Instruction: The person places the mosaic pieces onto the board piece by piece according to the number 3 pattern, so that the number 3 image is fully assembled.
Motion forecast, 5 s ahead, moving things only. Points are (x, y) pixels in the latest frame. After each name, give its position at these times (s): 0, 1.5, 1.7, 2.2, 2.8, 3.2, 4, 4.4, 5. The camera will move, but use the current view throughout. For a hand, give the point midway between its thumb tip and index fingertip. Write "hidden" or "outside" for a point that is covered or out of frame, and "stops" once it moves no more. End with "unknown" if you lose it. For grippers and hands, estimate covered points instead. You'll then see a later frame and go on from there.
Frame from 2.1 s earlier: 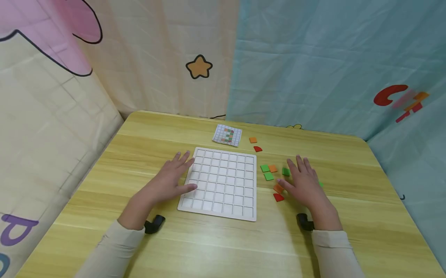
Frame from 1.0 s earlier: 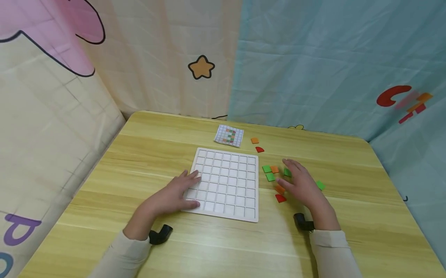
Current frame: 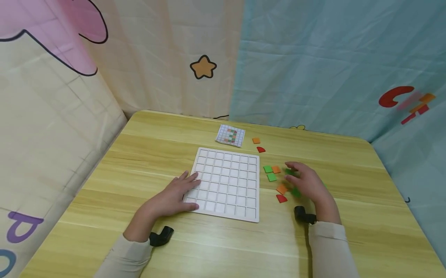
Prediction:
green square tile: (289, 173) (288, 173) (288, 173) (289, 173) (289, 173) (288, 172) (281, 164) (268, 159) (249, 157)
right hand: (285, 170) (287, 172) (287, 172) (287, 174) (286, 174) (286, 173) (278, 165) (264, 160) (245, 158)

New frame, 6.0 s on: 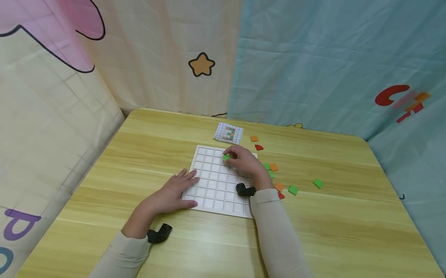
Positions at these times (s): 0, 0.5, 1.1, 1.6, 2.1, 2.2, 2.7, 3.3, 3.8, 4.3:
right hand: (222, 160) (221, 161) (221, 162) (221, 163) (221, 162) (221, 162) (222, 159) (235, 139) (248, 133) (250, 135)

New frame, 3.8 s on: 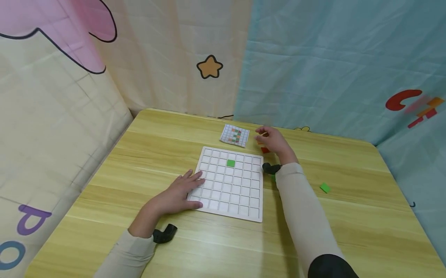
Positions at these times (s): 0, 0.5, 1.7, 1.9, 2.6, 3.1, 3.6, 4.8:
orange square tile: hidden hidden (260, 141) (260, 141) (260, 141) (261, 139) (257, 138) (227, 151)
right hand: (255, 135) (256, 138) (257, 142) (257, 142) (257, 141) (257, 140) (254, 138) (224, 151)

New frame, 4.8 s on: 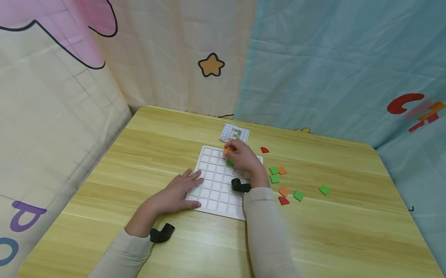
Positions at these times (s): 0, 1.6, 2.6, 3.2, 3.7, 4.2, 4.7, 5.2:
orange square tile: (227, 151) (222, 160) stops
right hand: (223, 151) (217, 161) (217, 161) (223, 155) (238, 150) (250, 148) (262, 147) (261, 148)

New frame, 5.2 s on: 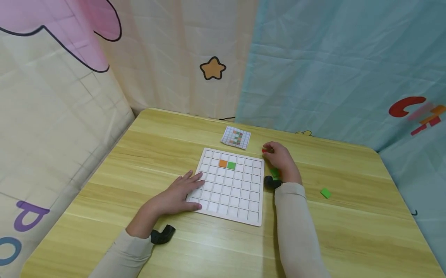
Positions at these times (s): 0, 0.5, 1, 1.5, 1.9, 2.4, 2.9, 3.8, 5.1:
red quarter-circle tile: (265, 151) (266, 151) (266, 151) (266, 151) (265, 151) (261, 152) (253, 155) (241, 162) (239, 165)
right hand: (262, 150) (263, 151) (262, 152) (263, 152) (262, 152) (256, 153) (248, 158) (236, 165) (235, 167)

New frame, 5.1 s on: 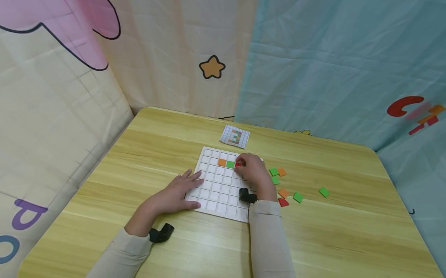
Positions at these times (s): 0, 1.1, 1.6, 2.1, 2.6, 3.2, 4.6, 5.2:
right hand: (234, 166) (215, 165) (218, 163) (238, 154) (251, 157) (260, 159) (272, 168) (270, 169)

